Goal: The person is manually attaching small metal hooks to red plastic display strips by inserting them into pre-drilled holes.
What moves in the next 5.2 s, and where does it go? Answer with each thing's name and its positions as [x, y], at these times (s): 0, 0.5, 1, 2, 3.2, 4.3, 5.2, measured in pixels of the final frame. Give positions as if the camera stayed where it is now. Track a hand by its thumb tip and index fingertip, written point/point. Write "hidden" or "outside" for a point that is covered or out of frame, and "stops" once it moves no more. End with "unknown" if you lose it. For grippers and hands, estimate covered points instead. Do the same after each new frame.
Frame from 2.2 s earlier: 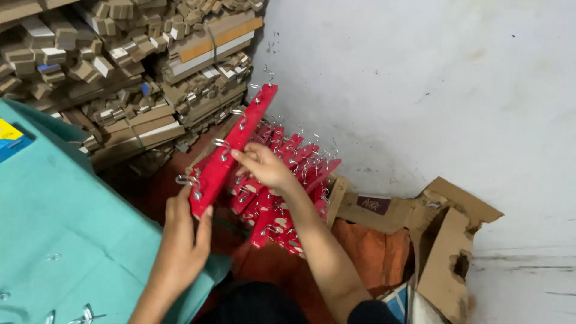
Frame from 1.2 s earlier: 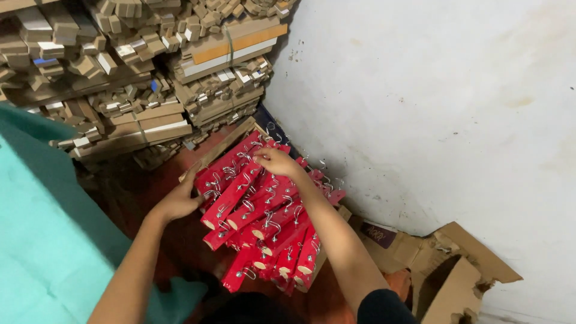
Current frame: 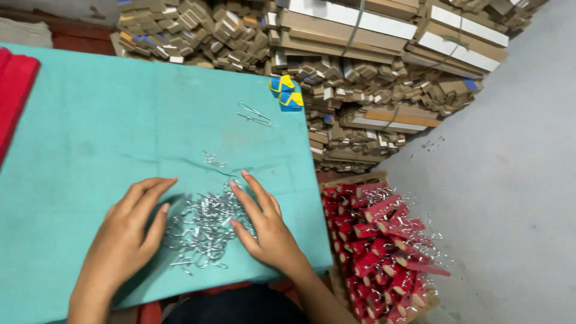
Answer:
red plastic strip: [13, 106] [13, 106] [13, 106] [67, 169] [111, 136] [119, 139] [117, 128]
red plastic strip: [3, 61] [3, 61] [3, 61] outside [17, 131] [42, 134] [42, 134]
small metal screw eye: hidden hidden hidden hidden hidden [195, 157] [161, 115]
left hand: [165, 210]/[174, 180] outside outside [46, 212]/[3, 173] [80, 171]/[70, 127] [136, 160]/[148, 152] [136, 160]/[152, 141]
right hand: [231, 221]/[230, 185] [95, 221]/[94, 176] [47, 238]/[53, 201] [43, 185]/[71, 164] [109, 137]/[126, 110] [195, 160]/[195, 157] [171, 114]/[158, 104]

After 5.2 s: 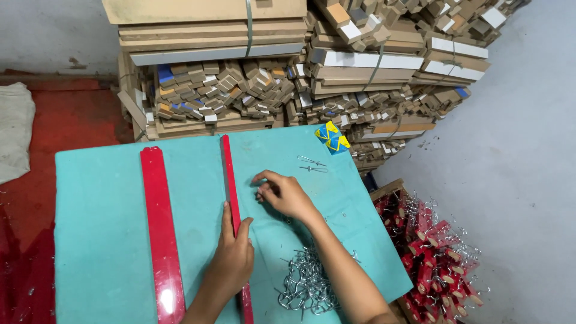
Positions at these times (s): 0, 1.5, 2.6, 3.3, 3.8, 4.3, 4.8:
small metal screw eye: [258, 194] [230, 164] [228, 169] [226, 166] stops
right hand: [266, 191]/[253, 185] [230, 163]/[237, 169] [226, 173]/[226, 162] [224, 167]/[229, 163] [225, 163]/[232, 168] [226, 162]/[237, 170] [224, 165]/[232, 167]

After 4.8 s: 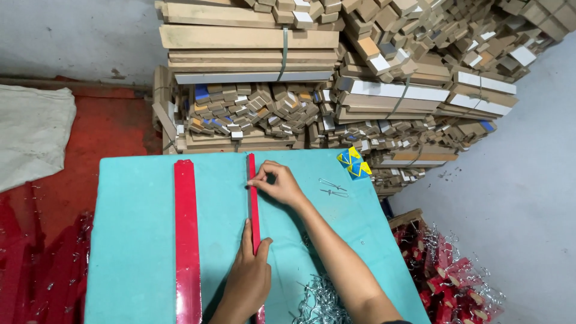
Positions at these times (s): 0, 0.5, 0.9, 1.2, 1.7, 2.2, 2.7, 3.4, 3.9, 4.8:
small metal screw eye: hidden hidden hidden hidden hidden [304, 246] [291, 261] hidden hidden [280, 277]
left hand: [262, 263]/[271, 243] [263, 262]/[271, 242] [265, 262]/[271, 241] [269, 261]/[268, 232] outside/[271, 273] [272, 300]/[266, 254] outside/[263, 266] outside/[260, 278] [266, 318]/[256, 268] outside/[254, 273]
right hand: [249, 183]/[256, 185] [252, 181]/[260, 183] [254, 180]/[260, 186] [273, 197]/[284, 161] [308, 260]/[308, 251] [312, 253]/[304, 245] [294, 259]/[292, 261] outside outside/[205, 314] [284, 282]/[280, 285]

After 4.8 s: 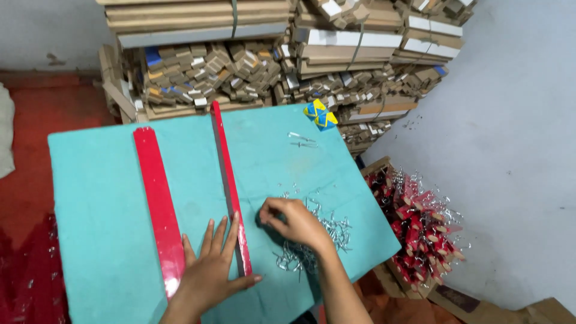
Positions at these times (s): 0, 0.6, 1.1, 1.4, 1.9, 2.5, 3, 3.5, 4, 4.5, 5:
small metal screw eye: [261, 215] [248, 240] [245, 241] [243, 244] [243, 250] [240, 242] [242, 240] [241, 243] [241, 246] [243, 246] [241, 242]
right hand: [265, 218]/[262, 221] [251, 240]/[249, 237] [248, 241]/[248, 238] [248, 246]/[252, 251] [241, 259]/[248, 244] [239, 243]/[248, 249] [244, 239]/[258, 249] [238, 243]/[256, 245] [238, 249]/[251, 246] [244, 250]/[243, 244] [245, 247]/[240, 242]

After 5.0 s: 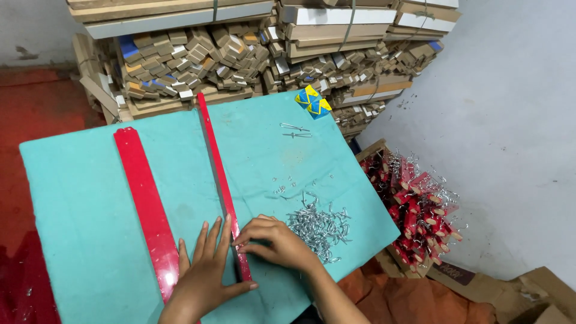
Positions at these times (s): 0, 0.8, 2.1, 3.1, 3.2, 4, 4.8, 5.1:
small metal screw eye: [236, 245] hidden hidden hidden hidden [219, 252] stops
bent metal wire hook: hidden hidden [246, 179] [247, 197] [248, 196] [247, 200] [248, 196] [248, 202]
bent metal wire hook: hidden hidden [241, 187] [241, 204] [243, 204] [234, 205] [235, 201] [236, 207]
left hand: [258, 285]/[228, 223] [251, 287]/[225, 222] [245, 279]/[226, 224] [240, 207]/[242, 191] [239, 208]/[235, 192] [235, 205]/[239, 192] [247, 223]/[224, 172] [248, 220]/[236, 181]
right hand: [240, 250]/[235, 245] [232, 242]/[241, 252] [242, 181]/[241, 181] [250, 189]/[248, 188] [252, 189]/[249, 189] [250, 214]/[255, 203] [247, 197]/[247, 193] [247, 204]/[248, 199]

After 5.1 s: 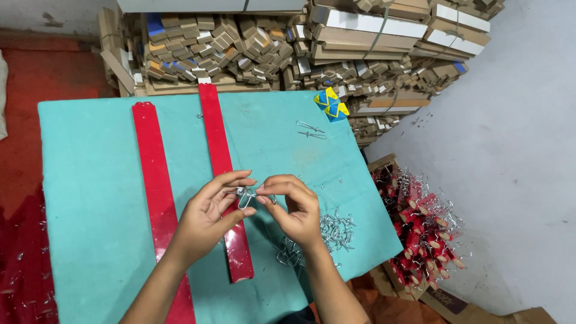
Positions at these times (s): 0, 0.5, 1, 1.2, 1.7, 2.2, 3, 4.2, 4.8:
bent metal wire hook: [258, 195] [265, 207] [257, 203] [256, 203] [253, 197] [248, 209] [235, 213] [229, 215] [229, 215]
bent metal wire hook: [245, 198] [251, 202] [253, 206] [251, 201] [246, 204] [204, 200] [211, 205] [221, 188] [226, 197]
left hand: [255, 214]/[249, 172] [253, 216]/[253, 183] [247, 210]/[250, 204] [250, 212]/[253, 205] [238, 215]/[243, 210] [204, 204]/[205, 200] [210, 208]/[210, 205] [210, 201]/[219, 203] [217, 200]/[229, 208]
right hand: [257, 197]/[259, 192] [259, 214]/[264, 207] [253, 223]/[255, 199] [254, 212]/[256, 202] [258, 191]/[259, 188] [245, 215]/[244, 212] [239, 219]/[237, 216] [229, 182]/[238, 185] [232, 196]/[228, 192]

